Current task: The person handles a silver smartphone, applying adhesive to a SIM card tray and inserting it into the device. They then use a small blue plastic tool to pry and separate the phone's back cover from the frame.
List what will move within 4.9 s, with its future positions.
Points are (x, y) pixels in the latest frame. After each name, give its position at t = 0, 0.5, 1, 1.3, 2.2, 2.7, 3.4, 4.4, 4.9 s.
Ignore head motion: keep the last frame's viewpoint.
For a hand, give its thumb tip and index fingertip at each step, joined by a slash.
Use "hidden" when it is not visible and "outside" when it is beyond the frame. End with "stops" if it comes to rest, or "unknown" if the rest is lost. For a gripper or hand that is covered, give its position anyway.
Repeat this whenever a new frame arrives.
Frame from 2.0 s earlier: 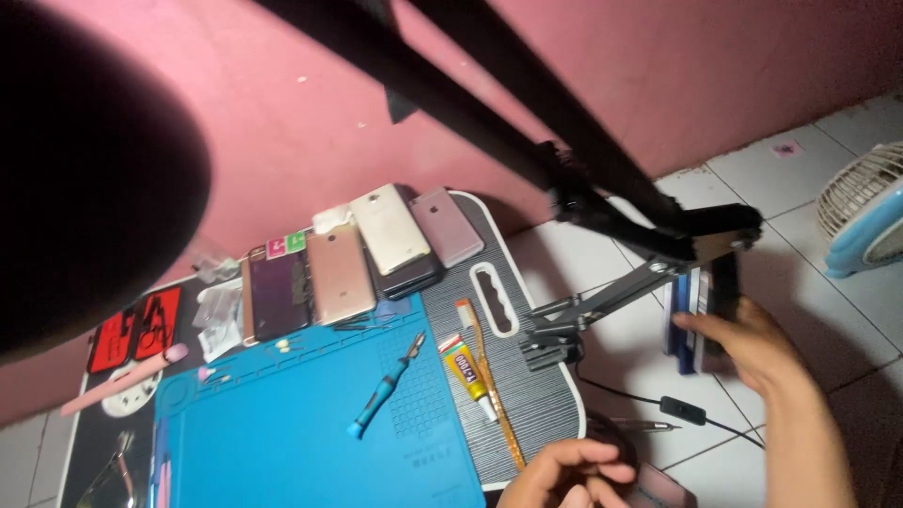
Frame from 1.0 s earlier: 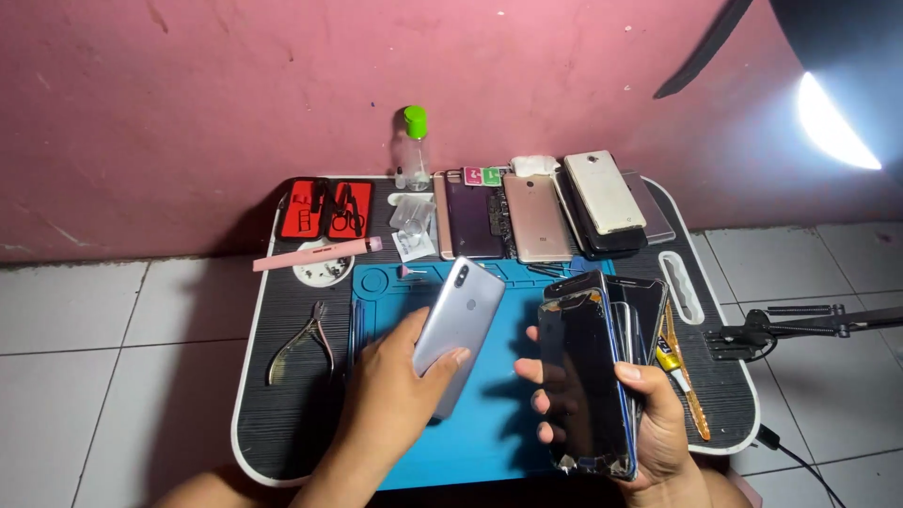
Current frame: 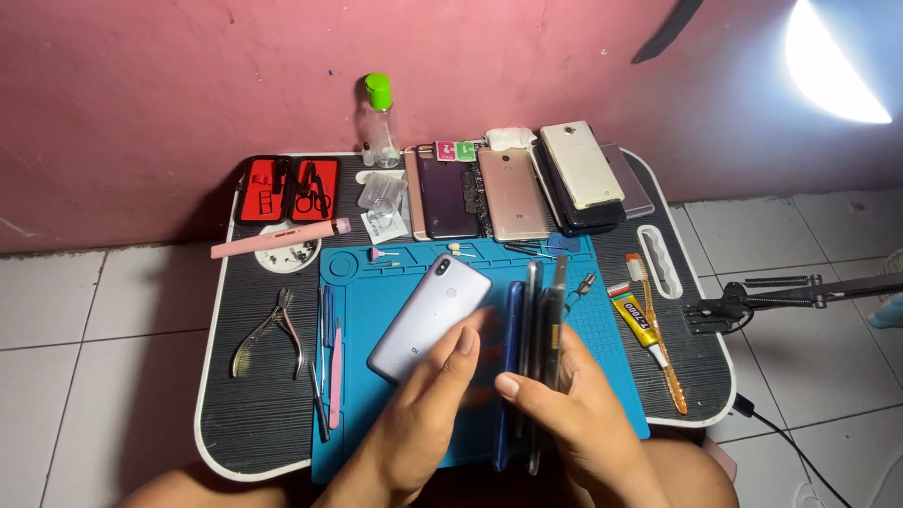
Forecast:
blue smartphone: (509, 370) (424, 375) (431, 345) (418, 348) (405, 336) (470, 349) (487, 175) (420, 176) (423, 173)
black Samsung smartphone: (532, 360) (472, 361) (470, 378) (455, 369) (423, 338) (486, 343) hidden hidden hidden
worn dark smartphone: (556, 339) (569, 320) (517, 312) (574, 283) (462, 343) (507, 338) (513, 163) (439, 164) (441, 162)
left hand: (470, 335)/(502, 312) (432, 324)/(498, 316) (450, 329)/(469, 324) (475, 350)/(480, 327) (453, 332)/(467, 309) (406, 343)/(531, 321) (343, 357)/(388, 256) (425, 343)/(414, 289) (434, 344)/(420, 291)
right hand: (506, 381)/(508, 340) (523, 347)/(497, 315) (489, 328)/(503, 318) (546, 304)/(519, 301) (477, 364)/(491, 311) (468, 418)/(527, 354) (482, 201)/(539, 165) (419, 197)/(466, 156) (412, 178)/(464, 154)

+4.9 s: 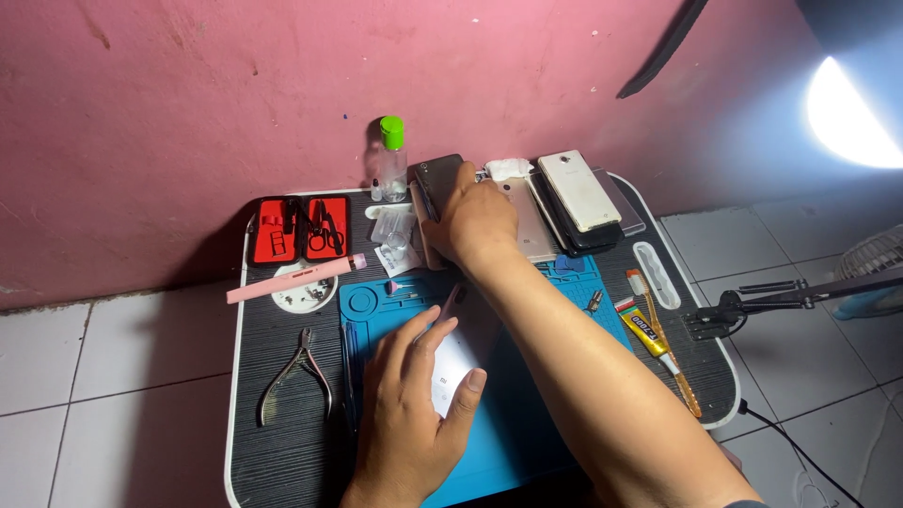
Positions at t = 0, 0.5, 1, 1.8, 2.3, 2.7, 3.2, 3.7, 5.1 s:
silver smartphone: (461, 353) (461, 353) (461, 353) (461, 353) (461, 353) (461, 353) (477, 353) (489, 385) (462, 355)
blue smartphone: (425, 206) (428, 205) (456, 214) stops
worn dark smartphone: (444, 195) (449, 194) (491, 189) (613, 141) (619, 188) (621, 196) (631, 197) stops
left hand: (476, 373)/(452, 323) (480, 373)/(456, 324) (481, 373)/(459, 324) (483, 373)/(462, 330) (493, 374)/(464, 331) (493, 379)/(458, 335) (508, 377)/(462, 298) (482, 360)/(497, 355) (483, 370)/(459, 290)
right hand: (419, 211)/(466, 186) (431, 210)/(473, 186) (476, 208)/(517, 183) (596, 160)/(635, 155) (611, 204)/(635, 190) (628, 189)/(636, 193) (602, 319)/(594, 312) (593, 323)/(581, 319) (499, 437)/(497, 381)

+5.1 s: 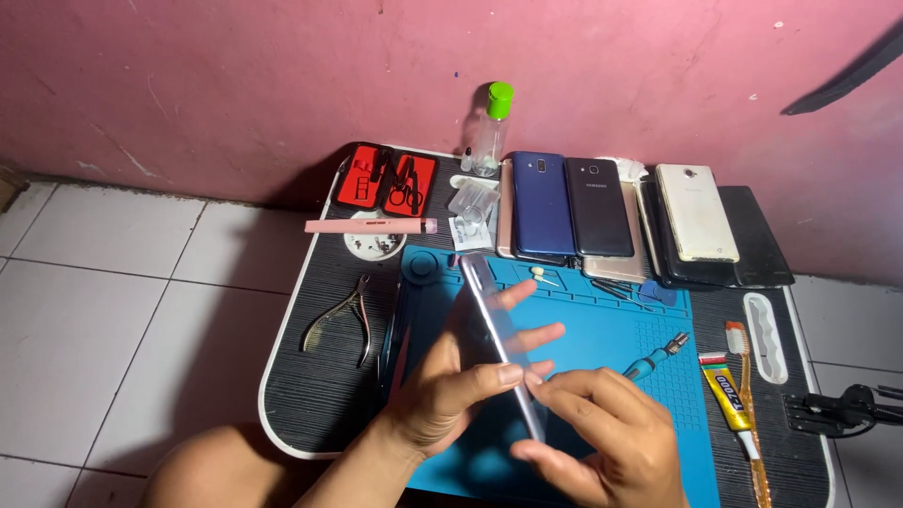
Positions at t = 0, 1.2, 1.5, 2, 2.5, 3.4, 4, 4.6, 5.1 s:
silver smartphone: (502, 350) (493, 397) (497, 418) (564, 407) stops
yellow glue tube: (725, 395) (725, 395) (725, 395) (751, 401) (723, 400) (558, 407) (584, 382) (703, 382) (723, 384)
white glue cap with pin: (748, 443) (748, 443) (748, 443) (765, 452) (767, 455) (604, 418) (690, 433) (773, 447) (716, 416)
left hand: (520, 374)/(521, 283) (512, 365)/(500, 347) (518, 380)/(480, 304) (550, 418)/(524, 332) (660, 476)/(688, 422) (589, 411)/(570, 418) (598, 364)/(594, 377) (606, 382)/(593, 337) (550, 399)/(519, 336)
right hand: (517, 449)/(533, 390) (601, 416)/(581, 362) (614, 442)/(604, 418) (739, 440)/(752, 421) (743, 440)/(744, 412) (601, 426)/(586, 414) (710, 417)/(687, 406) (714, 409)/(722, 400) (739, 428)/(729, 369)

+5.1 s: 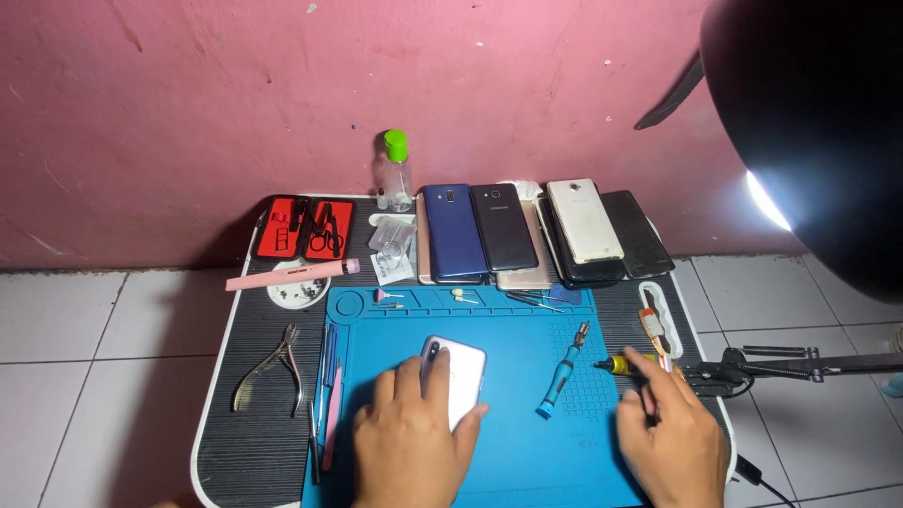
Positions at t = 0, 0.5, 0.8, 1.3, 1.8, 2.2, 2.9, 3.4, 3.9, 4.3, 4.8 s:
silver smartphone: (451, 395) (427, 413) (418, 390) (436, 377) (436, 377) (436, 382) (437, 375) (443, 377) (428, 396) (411, 401) (412, 401)
white glue cap with pin: (609, 396) (554, 377) (520, 365) (496, 356) (492, 358) (493, 356) (491, 351) (498, 351) (457, 343) (422, 337) (376, 329)
left hand: (478, 409)/(442, 355) (481, 410)/(413, 307) (449, 374)/(445, 334) (453, 366)/(458, 326) (457, 367)/(452, 322) (459, 371)/(447, 323) (470, 367)/(443, 327) (469, 365)/(441, 323) (455, 379)/(440, 336) (452, 388)/(437, 336) (453, 388)/(440, 332)
right hand: (640, 402)/(627, 352) (552, 364)/(543, 323) (520, 375)/(528, 360) (502, 371)/(507, 352) (496, 376)/(502, 357) (496, 375)/(503, 354) (497, 365)/(502, 348) (505, 364)/(511, 347) (501, 372)/(494, 349) (480, 374)/(480, 353) (486, 375)/(499, 375)

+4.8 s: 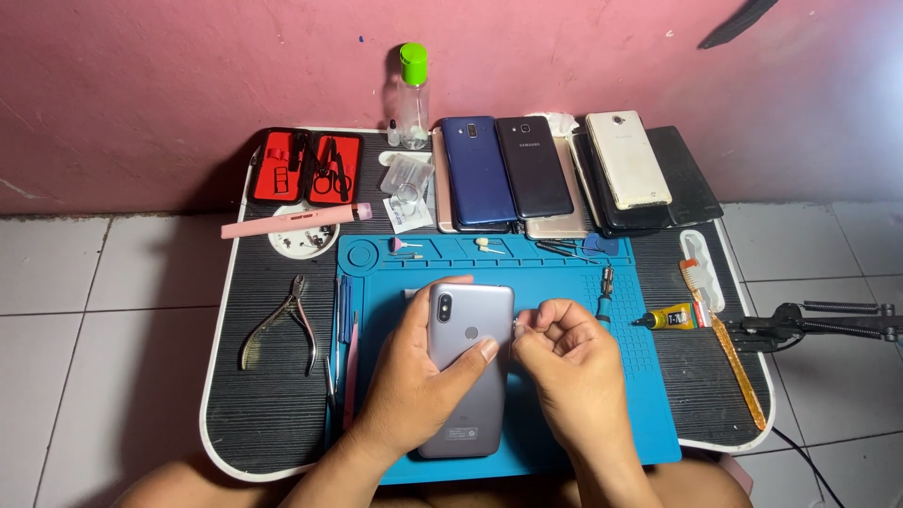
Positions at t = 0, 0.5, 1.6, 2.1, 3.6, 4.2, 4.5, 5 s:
silver smartphone: (467, 370) (462, 368) (363, 327) (350, 324) (394, 344) (440, 365) stops
small white SIM card: hidden hidden (480, 335) (479, 332) (543, 298) (520, 322) stops
blue screwdriver: (604, 308) (604, 308) (604, 308) (604, 308) (604, 308) (604, 308) (601, 326) (628, 334)
left hand: (489, 345)/(471, 284) (485, 340)/(466, 285) (369, 291)/(347, 242) (352, 284)/(333, 238) (407, 305)/(383, 258) (459, 328)/(437, 286) stops
right hand: (520, 330)/(536, 331) (509, 323)/(500, 328) (538, 350)/(529, 334) (482, 338)/(493, 328) (549, 300)/(546, 296) (528, 324)/(523, 322) (593, 313)/(603, 308) (626, 361)/(636, 345)

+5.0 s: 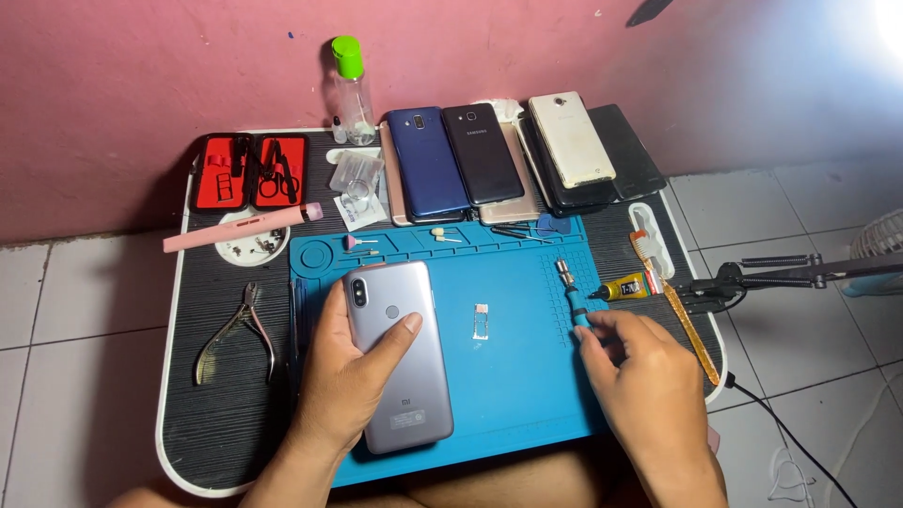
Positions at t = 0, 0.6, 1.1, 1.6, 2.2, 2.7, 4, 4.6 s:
silver smartphone: (399, 356) (403, 370) (408, 372) (405, 369) (415, 381) stops
yellow glue tube: (628, 286) (633, 278) (625, 275) (625, 275) hidden hidden (434, 364) (435, 367)
white glue cap with pin: (372, 269) (372, 269) (372, 269) (372, 269) (372, 269) (368, 269) (510, 305) (505, 305)
blue screwdriver: (577, 308) (553, 293) stops
left hand: (414, 317)/(391, 279) (424, 335)/(403, 286) (432, 340)/(414, 287) (425, 332)/(402, 285) (443, 350)/(378, 281) (431, 365)/(385, 317) (462, 360)/(476, 313) (464, 362)/(484, 321)
right hand: (584, 336)/(593, 319) (566, 304)/(591, 290) (555, 321)/(568, 309) (557, 308)/(553, 290) (571, 291)/(569, 281) (366, 276)/(379, 267) (517, 313)/(515, 283) (513, 309)/(516, 292)

